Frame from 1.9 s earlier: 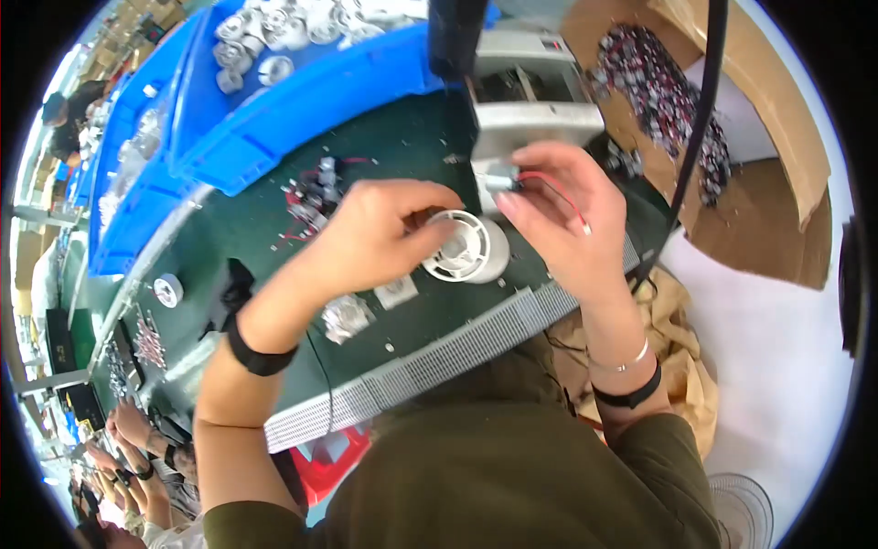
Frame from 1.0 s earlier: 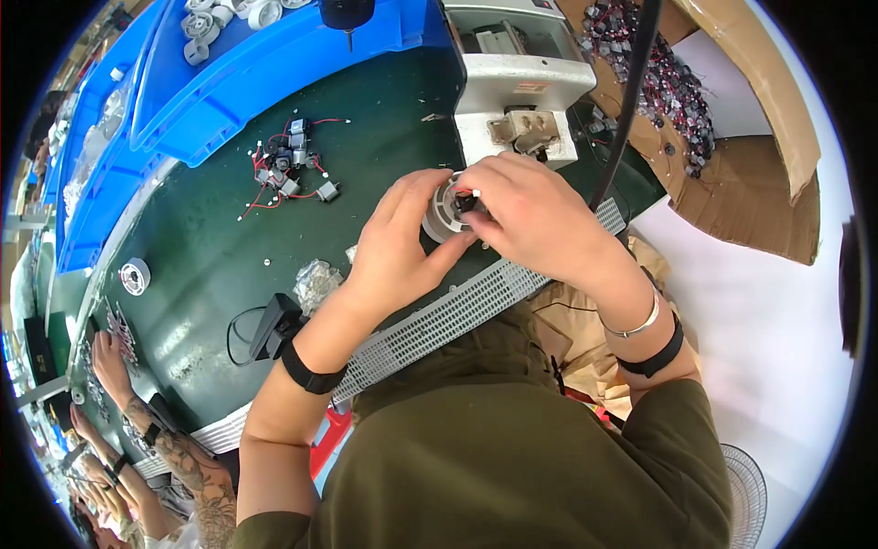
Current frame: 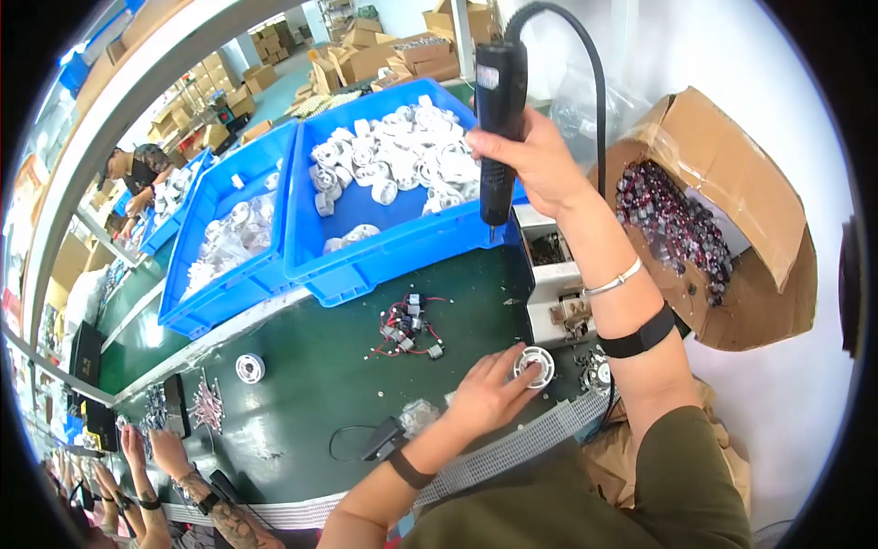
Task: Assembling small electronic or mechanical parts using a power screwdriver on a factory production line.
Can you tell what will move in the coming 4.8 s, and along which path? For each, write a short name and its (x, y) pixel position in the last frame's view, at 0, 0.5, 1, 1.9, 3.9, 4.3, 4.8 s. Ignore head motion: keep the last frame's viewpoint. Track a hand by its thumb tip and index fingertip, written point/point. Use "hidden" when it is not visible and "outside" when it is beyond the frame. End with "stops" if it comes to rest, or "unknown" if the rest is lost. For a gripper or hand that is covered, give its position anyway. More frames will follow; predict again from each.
black electric screwdriver: (499, 126) (634, 225) (644, 268) (668, 285) (608, 236) (470, 184) (470, 184)
round white plastic housing: (534, 366) (538, 357) (548, 361) (541, 360) (474, 374) (276, 373) (276, 373)
small motor with red wires: (534, 366) (523, 366) (523, 370) (524, 367) (472, 358) hidden hidden
small motor with red wires: (435, 351) (435, 351) (435, 351) (435, 351) hidden (430, 352) (452, 357)
left hand: (528, 392)/(534, 367) (519, 391)/(524, 364) (517, 395)/(523, 369) (525, 391)/(524, 369) (486, 382)/(470, 355) (261, 350)/(237, 331) (366, 205)/(366, 187)
right hand: (465, 142)/(470, 104) (595, 235)/(598, 200) (617, 273)/(626, 232) (623, 287)/(622, 253) (581, 257)/(573, 233) (449, 386)/(439, 360) (449, 390)/(434, 373)

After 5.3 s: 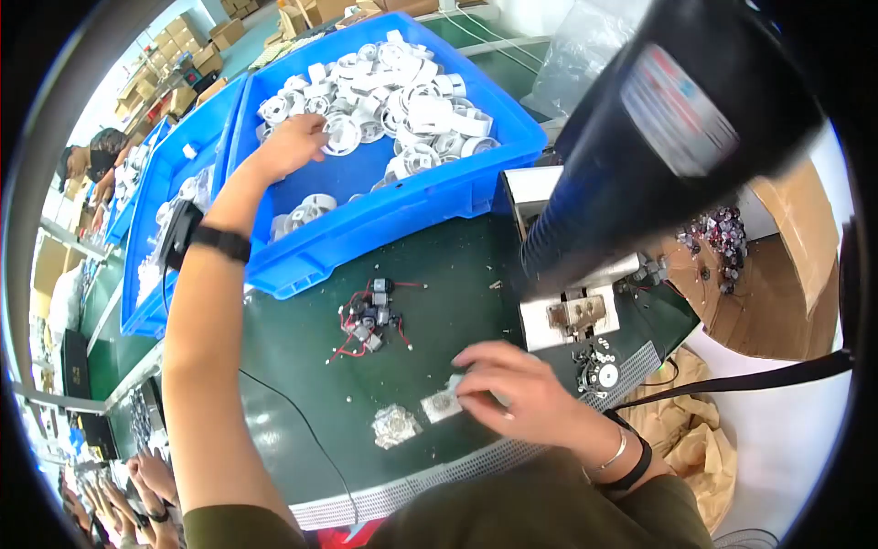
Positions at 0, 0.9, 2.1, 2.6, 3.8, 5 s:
black electric screwdriver: (658, 130) (658, 130) (454, 133) (644, 238) (697, 272) (670, 281)
round white plastic housing: (339, 135) (514, 367) (520, 366) (511, 361) (513, 363) (520, 360)
small motor with red wires: (457, 384) (550, 367) (518, 378) stops
left hand: (327, 137)/(323, 143) (518, 394)/(505, 338) (523, 401)/(532, 374) (512, 389)/(514, 366) (517, 390)/(517, 368) (522, 389)/(519, 369)
right hand: (464, 400)/(460, 388) (551, 371)/(554, 342) (401, 95)/(469, 12) (672, 230)/(654, 156) (681, 296)/(659, 302) (582, 338)/(595, 245)

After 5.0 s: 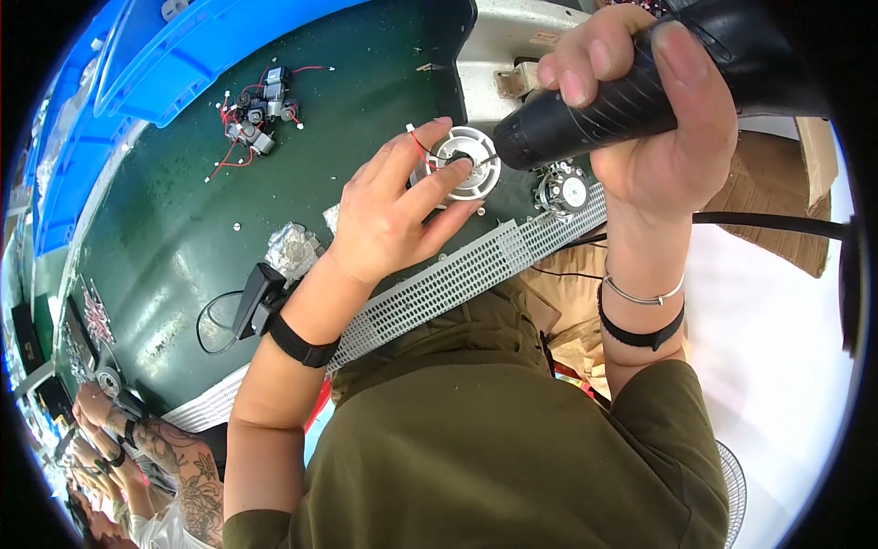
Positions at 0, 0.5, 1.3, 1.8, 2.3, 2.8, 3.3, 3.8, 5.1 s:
black electric screwdriver: (672, 85) (677, 92) outside hidden hidden hidden hidden hidden outside
round white plastic housing: (464, 163) (465, 168) (164, 199) (118, 234) stops
round white plastic housing: hidden hidden hidden hidden outside (230, 21) (455, 170) (455, 166) (470, 170)
small motor with red wires: (461, 163) (463, 165) (161, 202) hidden hidden hidden hidden hidden hidden
small motor with red wires: hidden hidden hidden hidden (308, 141) (418, 121) (524, 140) (488, 143) (468, 170)
left hand: (466, 201)/(462, 166) (470, 207)/(467, 170) (178, 209)/(149, 189) (140, 78)/(128, 37) outside (251, 33)/outside (482, 206)/(469, 125) (466, 214)/(442, 121) (467, 208)/(469, 174)
right hand: outside (540, 34)/outside unknown

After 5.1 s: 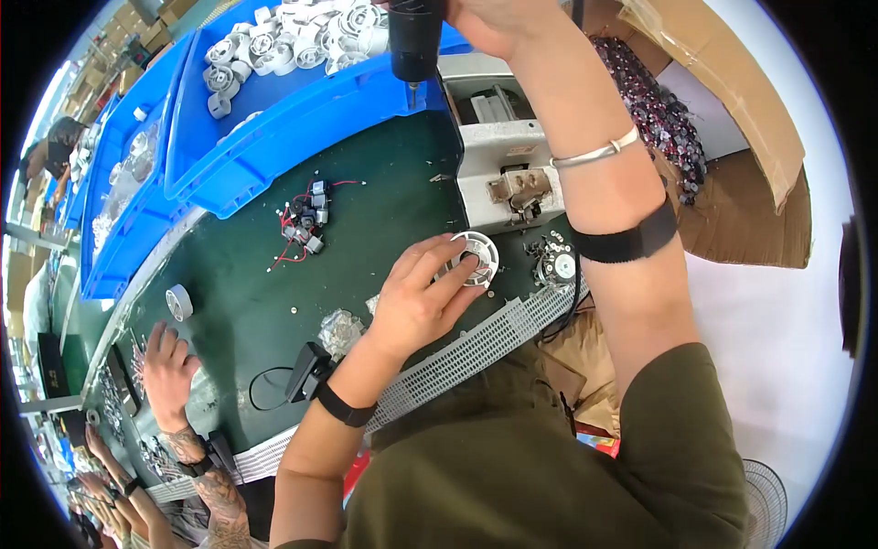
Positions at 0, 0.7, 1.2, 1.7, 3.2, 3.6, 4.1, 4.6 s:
black electric screwdriver: (416, 34) (628, 131) (615, 138) (572, 148) (528, 49) outside stops
round white plastic housing: (471, 259) (459, 257) (459, 256) (464, 255) (409, 248) (188, 308) hidden hidden
small motor with red wires: (469, 259) (458, 259) (459, 258) (464, 256) (412, 247) hidden hidden hidden
small motor with red wires: hidden hidden hidden hidden hidden hidden (299, 208) (321, 262)
left hand: (473, 289)/(470, 263) (456, 286)/(459, 260) (461, 287)/(459, 260) (468, 283)/(462, 260) (418, 267)/(381, 240) (174, 282)/(142, 277) (210, 161)/(195, 144) (340, 58)/(346, 38)
right hand: outside (575, 116)/(593, 69) (609, 147)/(628, 83) (504, 135)/(513, 66) (467, 28)/outside (343, 230)/(328, 207) (310, 209)/(310, 193) (336, 266)/(321, 240)

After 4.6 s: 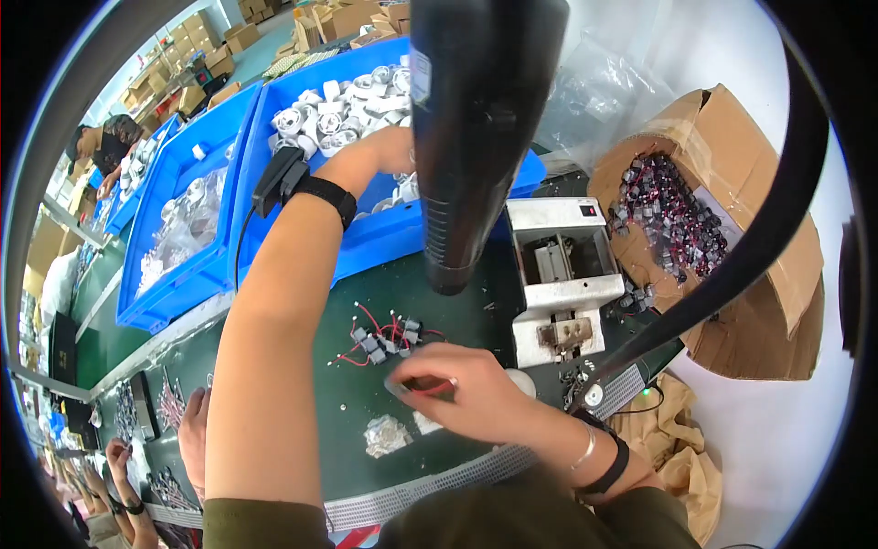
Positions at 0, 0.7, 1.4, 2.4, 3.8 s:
black electric screwdriver: (473, 110) (473, 110) (473, 110) (593, 221) (671, 289)
small motor with red wires: (399, 386) (541, 358) (523, 393) (519, 389) (508, 388)
left hand: (424, 161)/(431, 139) (513, 399)/(501, 349) (513, 410)/(512, 358) (513, 410)/(518, 389) (508, 411)/(514, 390)
right hand: (412, 390)/(403, 367) (547, 382)/(549, 341) (532, 399)/(520, 387) (596, 190)/(578, 113) (635, 309)/(666, 247)

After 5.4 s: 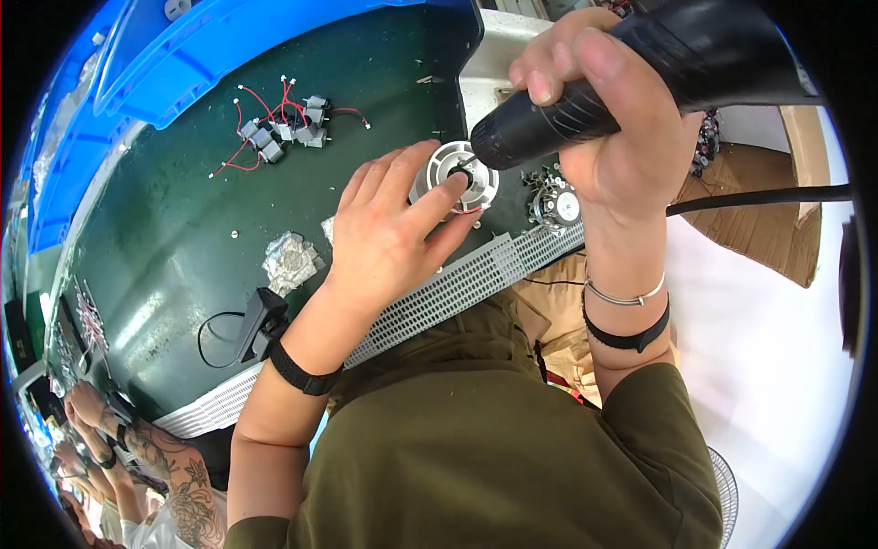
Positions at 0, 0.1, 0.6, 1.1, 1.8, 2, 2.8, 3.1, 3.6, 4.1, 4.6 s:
black electric screwdriver: (652, 75) (657, 85) (685, 107) (683, 120) (654, 81) (651, 81) (660, 71) (666, 13) hidden hidden hidden
round white plastic housing: (462, 177) (466, 178) (466, 182) (464, 179) (464, 179) (467, 178) (464, 179) (392, 174) (92, 248) (92, 248) hidden
small motor with red wires: (461, 177) (465, 178) (468, 179) (464, 179) (464, 179) (464, 178) (461, 183) (395, 172) hidden hidden hidden
small motor with red wires: hidden hidden hidden hidden hidden hidden hidden hidden hidden (298, 140) (336, 158)
left hand: (464, 215)/(457, 184) (466, 216)/(460, 184) (448, 170)/(465, 137) (459, 176)/(465, 166) (414, 179)/(409, 147) (422, 192)/(421, 156) (465, 219)/(458, 182) (415, 199)/(375, 144) (102, 219)/(77, 219) outside outside
right hand: (542, 19)/outside (683, 168)/outside (721, 82)/(670, 91) (721, 78)/(674, 35) (565, 25)/outside (543, 35)/outside (503, 73)/outside unknown

